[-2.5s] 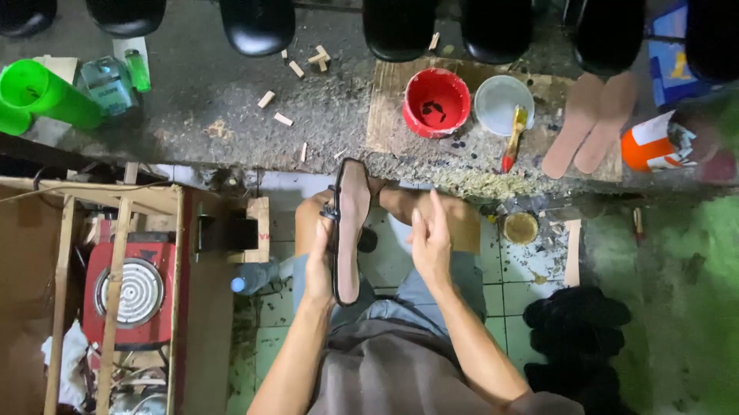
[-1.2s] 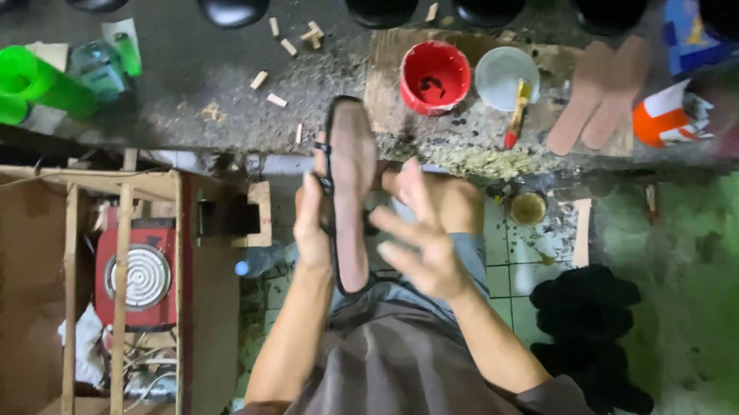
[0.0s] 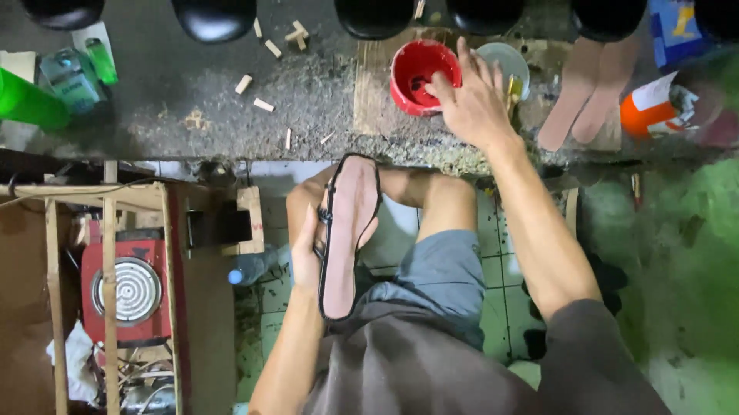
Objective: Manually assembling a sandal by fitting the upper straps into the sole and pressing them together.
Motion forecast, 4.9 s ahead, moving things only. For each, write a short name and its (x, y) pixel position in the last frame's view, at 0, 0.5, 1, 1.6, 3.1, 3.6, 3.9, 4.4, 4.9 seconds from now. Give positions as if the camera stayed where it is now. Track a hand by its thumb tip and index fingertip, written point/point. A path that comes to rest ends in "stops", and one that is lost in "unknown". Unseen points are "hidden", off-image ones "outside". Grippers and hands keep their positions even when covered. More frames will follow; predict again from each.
black strappy sandal with pink underside: (345, 234) (358, 262) (362, 275) (362, 273) (341, 259) (354, 270) stops
left hand: (313, 208)/(340, 180) (325, 245)/(353, 206) (333, 255)/(364, 217) (343, 248)/(371, 228) (308, 233)/(339, 204) (324, 246)/(360, 214) (327, 245)/(360, 214) (334, 242)/(364, 214) (336, 241)/(367, 216)
right hand: (436, 71)/(460, 43) (402, 211)/(387, 177) (395, 242)/(383, 206) (394, 249)/(381, 220) (374, 246)/(353, 225) (383, 258)/(370, 224) (384, 263)/(372, 229) (387, 265)/(370, 229) (388, 283)/(363, 254)

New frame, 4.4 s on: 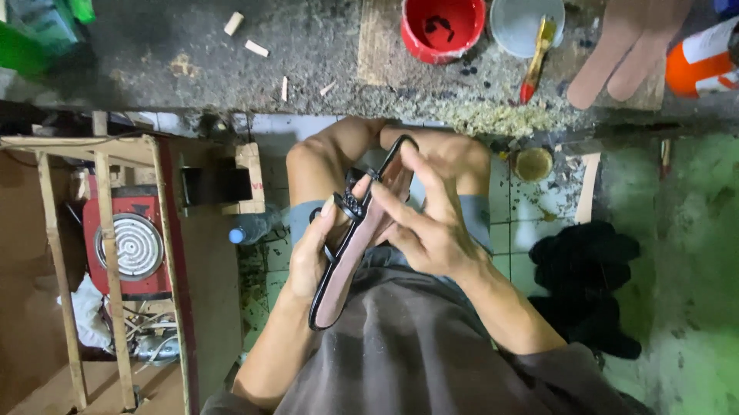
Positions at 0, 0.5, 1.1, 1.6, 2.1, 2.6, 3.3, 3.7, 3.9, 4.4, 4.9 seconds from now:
black strappy sandal with pink underside: (357, 232) (357, 232) (350, 229) (352, 232) (348, 230) (348, 220) (318, 204) (343, 204) (344, 211) stops
left hand: (330, 203)/(364, 174) (332, 202)/(367, 175) (331, 211)/(360, 186) (331, 209)/(365, 186) (323, 207)/(359, 182) (330, 200)/(358, 185) (270, 186)/(288, 212) (293, 183)/(342, 149) (299, 185)/(347, 155) (310, 191)/(359, 160) (307, 187)/(346, 168)
right hand: (386, 230)/(370, 190) (387, 249)/(361, 218) (384, 223)/(367, 190) (390, 181)/(392, 153) (385, 235)/(372, 186) (380, 234)/(369, 169) (458, 33)/(439, 51) (365, 226)/(344, 188) (353, 218)/(343, 175) (371, 214)/(356, 178) (370, 223)/(354, 189)

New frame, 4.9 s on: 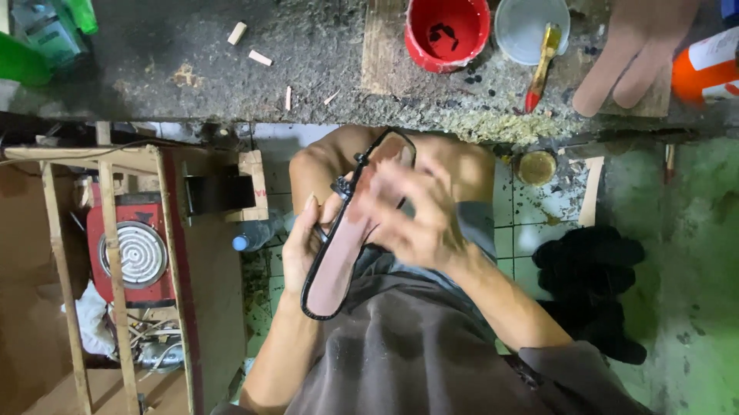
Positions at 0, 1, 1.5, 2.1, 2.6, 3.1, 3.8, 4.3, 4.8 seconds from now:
black strappy sandal with pink underside: (352, 222) (347, 208) (351, 217) (356, 216) (359, 214) (362, 214) (363, 202) (352, 202) (337, 212)
left hand: (312, 201)/(351, 181) (300, 191)/(339, 172) (312, 202)/(346, 184) (324, 207)/(357, 187) (319, 212)/(349, 185) (321, 201)/(363, 183) (330, 210)/(365, 179) (318, 204)/(360, 177) (298, 201)/(323, 183)
right hand: (375, 238)/(360, 204) (374, 258)/(343, 215) (361, 233)/(351, 205) (384, 236)/(362, 210) (373, 275)/(356, 239) (363, 269)/(352, 240) (390, 267)/(357, 250) (378, 261)/(346, 243) (441, 94)/(448, 44)

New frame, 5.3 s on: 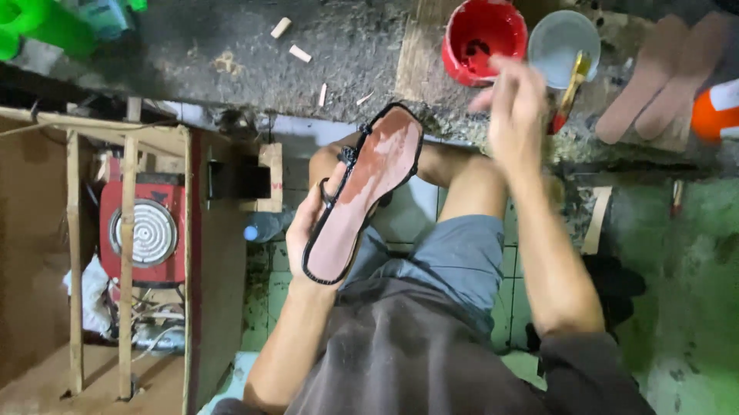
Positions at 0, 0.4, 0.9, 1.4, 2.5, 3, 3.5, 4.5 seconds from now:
black strappy sandal with pink underside: (359, 193) (381, 194) (387, 197) (384, 198) (389, 182) (397, 194) stops
left hand: (316, 190)/(343, 168) (333, 197)/(363, 162) (342, 200)/(373, 167) (347, 200)/(374, 168) (310, 197)/(363, 149) (326, 215)/(382, 162) (318, 208)/(382, 161) (325, 189)/(384, 149)
right hand: (508, 77)/(490, 63) (365, 286)/(356, 241) (377, 259)/(369, 222) (377, 276)/(361, 240) (382, 287)/(362, 239) (385, 264)/(377, 233) (397, 265)/(386, 221) (379, 296)/(364, 255)

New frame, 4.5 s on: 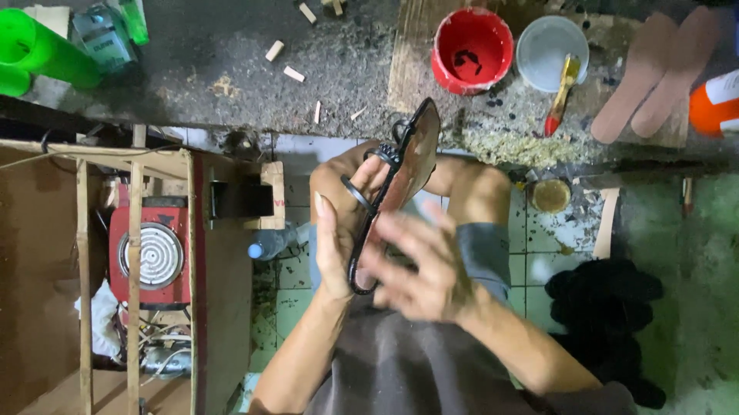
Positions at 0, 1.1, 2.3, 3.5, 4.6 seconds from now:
black strappy sandal with pink underside: (389, 196) (362, 181) (416, 246) (425, 301) (351, 256)
left hand: (316, 199)/(374, 158) (282, 195)/(322, 145) (369, 200)/(413, 175) (403, 224)/(425, 246) (301, 204)/(357, 214)
right hand: (375, 304)/(358, 263) (484, 97)/(455, 84) (397, 308)/(378, 265) (398, 337)/(375, 286) (444, 279)/(449, 242)

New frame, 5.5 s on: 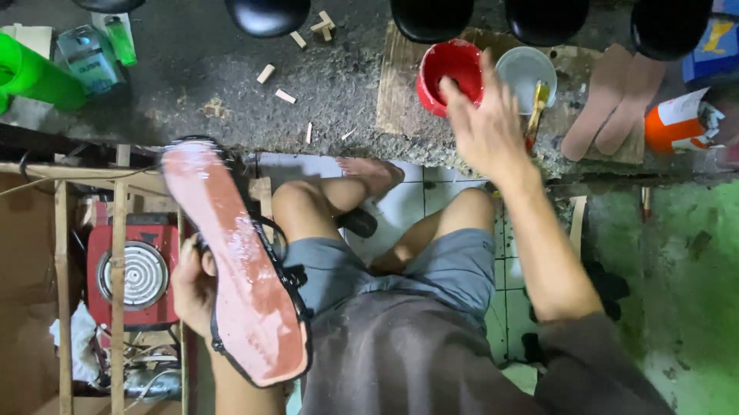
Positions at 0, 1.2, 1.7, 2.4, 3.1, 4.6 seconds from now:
black strappy sandal with pink underside: (236, 263) (359, 309) (356, 309) (344, 285) (362, 302) (366, 295)
left hand: (190, 250)/(199, 275) (347, 283)/(334, 309) (345, 276)/(333, 303) (323, 242)/(347, 221) (344, 261)/(340, 288) (360, 259)/(351, 289)
right hand: (449, 97)/(434, 93) (398, 274)/(382, 237) (399, 275)/(384, 239) (451, 106)/(440, 81) (400, 262)/(383, 216) (396, 290)/(370, 266)

